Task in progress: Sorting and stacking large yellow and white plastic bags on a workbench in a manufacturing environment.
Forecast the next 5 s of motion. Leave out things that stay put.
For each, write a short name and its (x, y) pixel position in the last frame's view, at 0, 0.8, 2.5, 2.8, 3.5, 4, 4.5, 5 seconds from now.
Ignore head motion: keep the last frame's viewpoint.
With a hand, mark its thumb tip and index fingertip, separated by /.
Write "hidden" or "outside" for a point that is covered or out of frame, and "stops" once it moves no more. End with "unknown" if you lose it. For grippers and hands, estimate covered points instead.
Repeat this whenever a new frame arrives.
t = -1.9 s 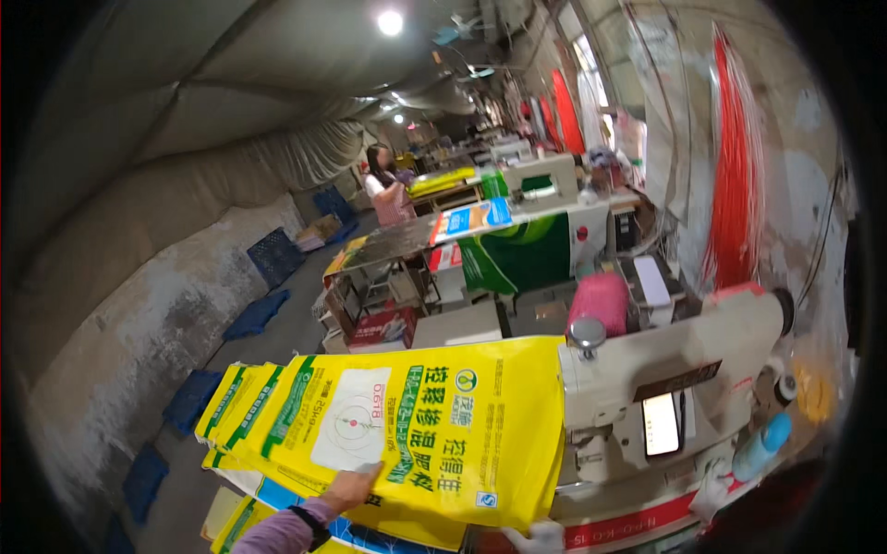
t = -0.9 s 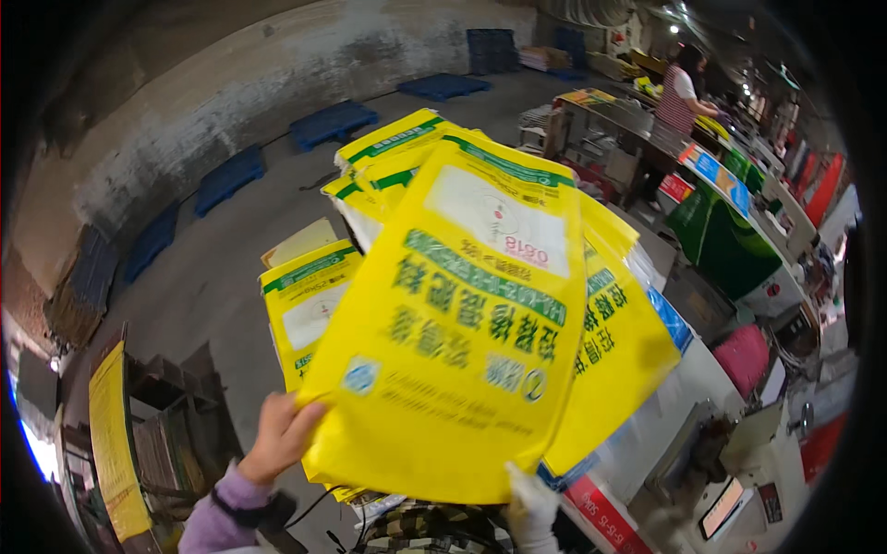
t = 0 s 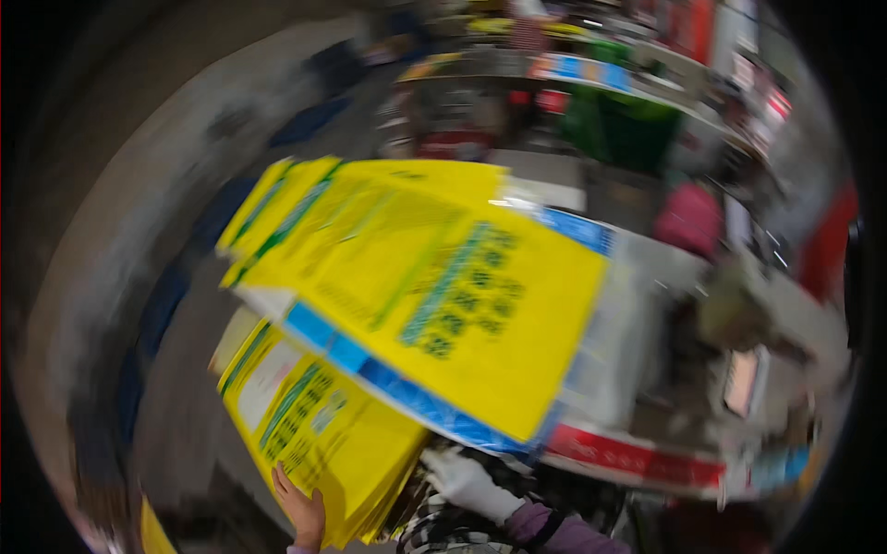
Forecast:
yellow printed plastic bag: (319, 415) (300, 427) stops
yellow printed plastic bag: (430, 291) (434, 280) (396, 289) (402, 298) (413, 291) (411, 292) (402, 310) (487, 344)
left hand: (318, 489)/(298, 471) (548, 381)/(545, 379) (418, 458)/(423, 454) (396, 462)/(403, 456) (389, 446)/(379, 454) (385, 447)/(375, 454) (371, 475)/(371, 461) (596, 267)/(618, 268)
right hand: (425, 476)/(426, 454) (567, 390)/(566, 388) (489, 409)/(480, 402) (577, 359)/(587, 333) (611, 362)/(628, 351) (585, 386)/(585, 381) (577, 356)/(585, 339) (587, 454)/(588, 437)

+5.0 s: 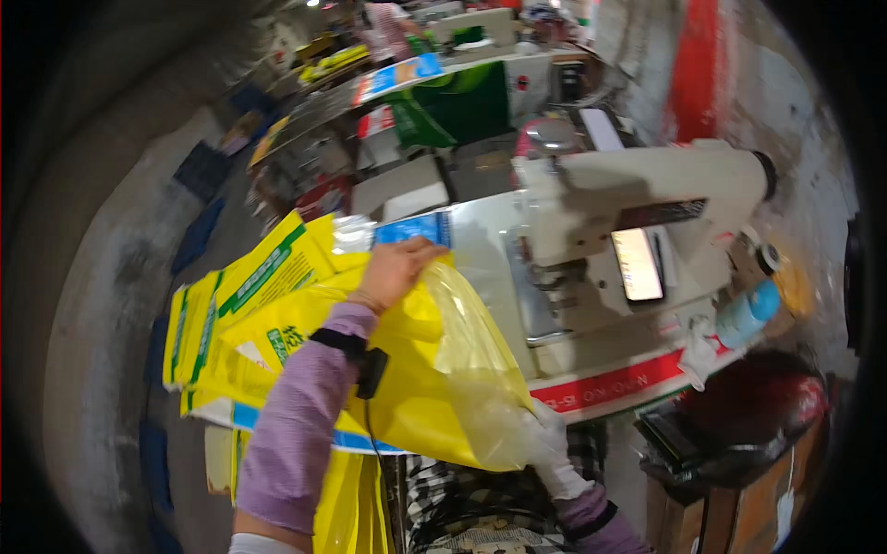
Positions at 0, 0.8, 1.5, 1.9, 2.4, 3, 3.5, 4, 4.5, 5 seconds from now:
yellow printed plastic bag: (388, 367) (444, 312) (468, 325) (463, 349) (507, 318) (432, 325) (439, 326) (436, 345) (468, 311) (405, 319)
left hand: (416, 264)/(436, 253) (538, 445)/(531, 434) (506, 452)/(516, 435) (500, 483)/(501, 471) (471, 315)/(480, 311) (503, 454)/(489, 445) (523, 404)/(535, 394) (504, 453)/(502, 443) (465, 417)/(472, 418) (277, 264)/(290, 237)
right hand: (508, 418)/(503, 403) (547, 407)/(549, 388) (526, 399)/(510, 385) (528, 460)/(529, 432) (540, 391)/(549, 357) (526, 388)/(527, 357) (541, 375)/(537, 353) (544, 417)/(547, 390) (530, 364)/(531, 351) (539, 366)/(531, 370)

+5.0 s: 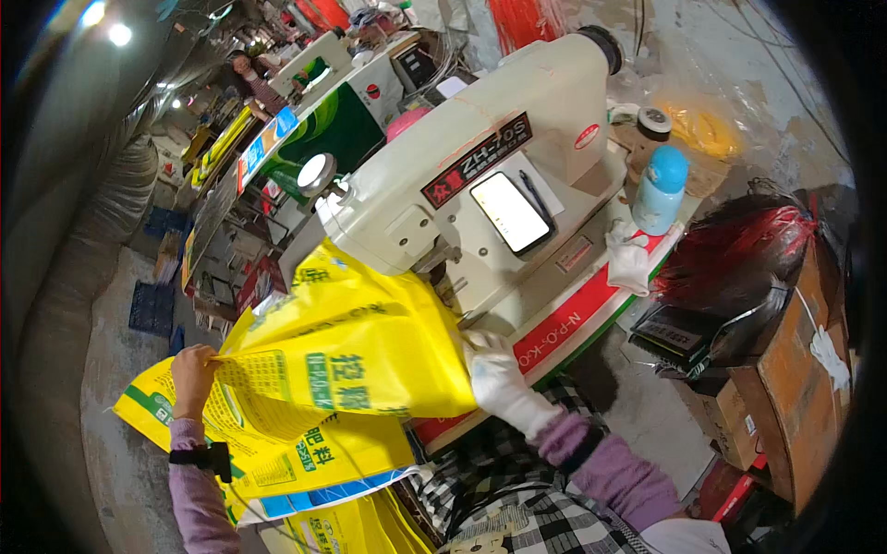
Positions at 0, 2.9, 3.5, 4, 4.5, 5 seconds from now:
yellow printed plastic bag: (326, 367) (278, 463) outside (292, 544) stops
yellow printed plastic bag: (305, 454) (305, 454) (305, 454) (305, 454) (285, 420) (292, 417)
left hand: (227, 366)/(225, 340) outside outside (402, 468)/(387, 458) (397, 405)/(395, 401) (426, 416)/(419, 409)
right hand: (468, 352)/(466, 358) (342, 428)/(322, 421) (404, 484)/(380, 478) (449, 532)/(449, 526) (422, 360)/(421, 366) (419, 402)/(420, 401)

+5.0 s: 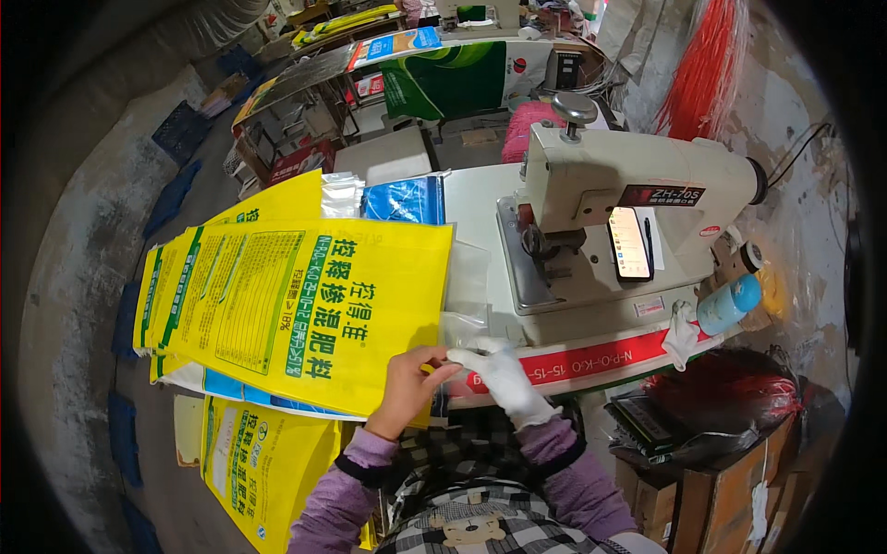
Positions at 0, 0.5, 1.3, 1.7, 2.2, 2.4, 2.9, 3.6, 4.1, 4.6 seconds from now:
yellow printed plastic bag: (312, 305) (313, 306) (326, 311) (330, 314) (326, 312) (326, 318) (301, 342) (319, 330) (309, 330) (276, 337)
left hand: (455, 372)/(451, 361) (388, 334)/(390, 332) (436, 377)/(423, 332) (419, 399)/(412, 380) (440, 394)/(429, 394) (437, 404)/(432, 403) (348, 449)/(334, 464) (329, 471)/(328, 470) (337, 491)/(333, 492) (214, 218)/(216, 208)
right hand: (458, 355)/(453, 354) (449, 348)/(464, 334) (430, 377)/(442, 371) (441, 390)/(446, 383) (435, 433)/(418, 409) (435, 456)/(417, 444) (394, 419)/(384, 415) (475, 322)/(521, 283) (477, 303)/(482, 296) (362, 422)/(354, 403)

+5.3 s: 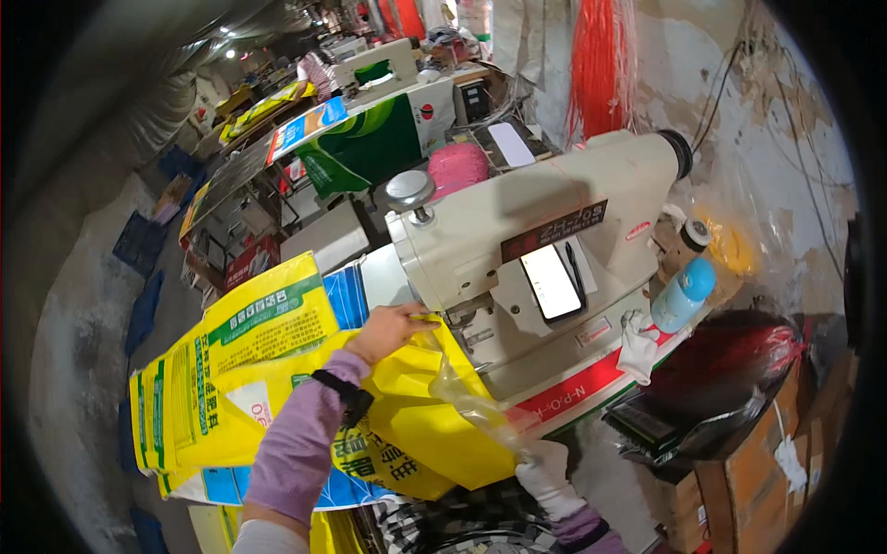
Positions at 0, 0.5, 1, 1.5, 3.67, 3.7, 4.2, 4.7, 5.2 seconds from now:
yellow printed plastic bag: (381, 409) (322, 360) (327, 375) (339, 377) (301, 397) (302, 401) (301, 418) (282, 357) (288, 406)
left hand: (411, 333)/(436, 324) (455, 428)/(462, 416) (418, 469)/(424, 463) (440, 500)/(440, 490) (270, 461)/(281, 443) (313, 460)/(327, 441) (441, 369)/(425, 333) (254, 436)/(253, 407) (239, 471)/(222, 460)
right hand: (524, 454)/(513, 444) (486, 433)/(477, 416) (439, 423)/(419, 419) (449, 447)/(455, 413) (435, 507)/(428, 494) (431, 511)/(424, 501) (447, 494)/(476, 502) (414, 446)/(425, 433) (363, 450)/(357, 421)

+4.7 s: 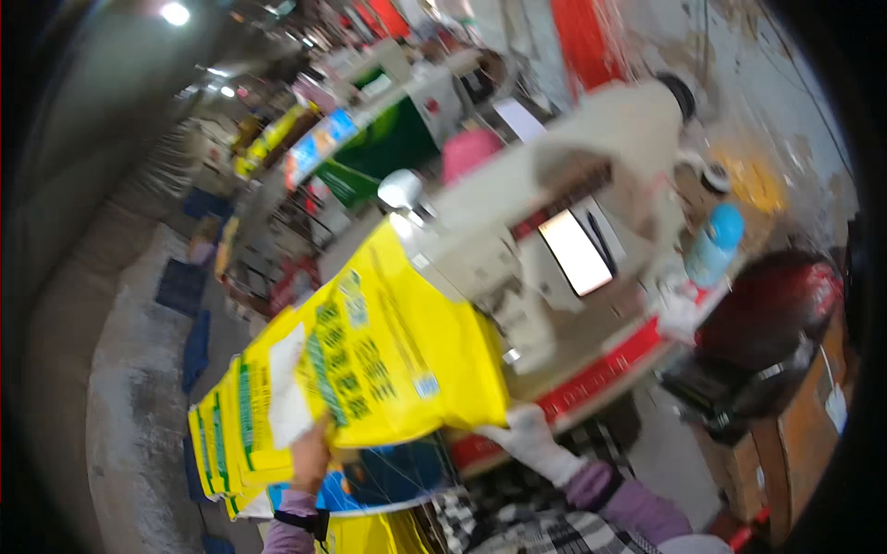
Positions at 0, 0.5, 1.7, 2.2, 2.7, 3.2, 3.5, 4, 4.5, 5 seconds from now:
yellow printed plastic bag: (353, 363) (362, 409) (371, 546) (377, 550) (371, 537) (315, 544) stops
dark plywood board with lettering: hidden hidden (464, 553) (466, 540) outside outside (437, 529) (449, 533) stops
bunch of yellow bags with white liners: (222, 436) (222, 436) (222, 436) (222, 436) (222, 436) (222, 436) (222, 436) (240, 440) (278, 402) (328, 414)
left hand: (328, 437)/(326, 410) (316, 472)/(299, 464) outside outside outside outside outside (334, 512)/(327, 501) (308, 461)/(316, 459) (341, 476)/(311, 488)
right hand: (477, 432)/(488, 419) (426, 437)/(420, 410) (425, 494)/(409, 487) (454, 527)/(468, 524) (468, 540)/(469, 542) outside (440, 507)/(444, 514) (358, 431)/(337, 411) (354, 419)/(358, 416) (501, 424)/(508, 421)

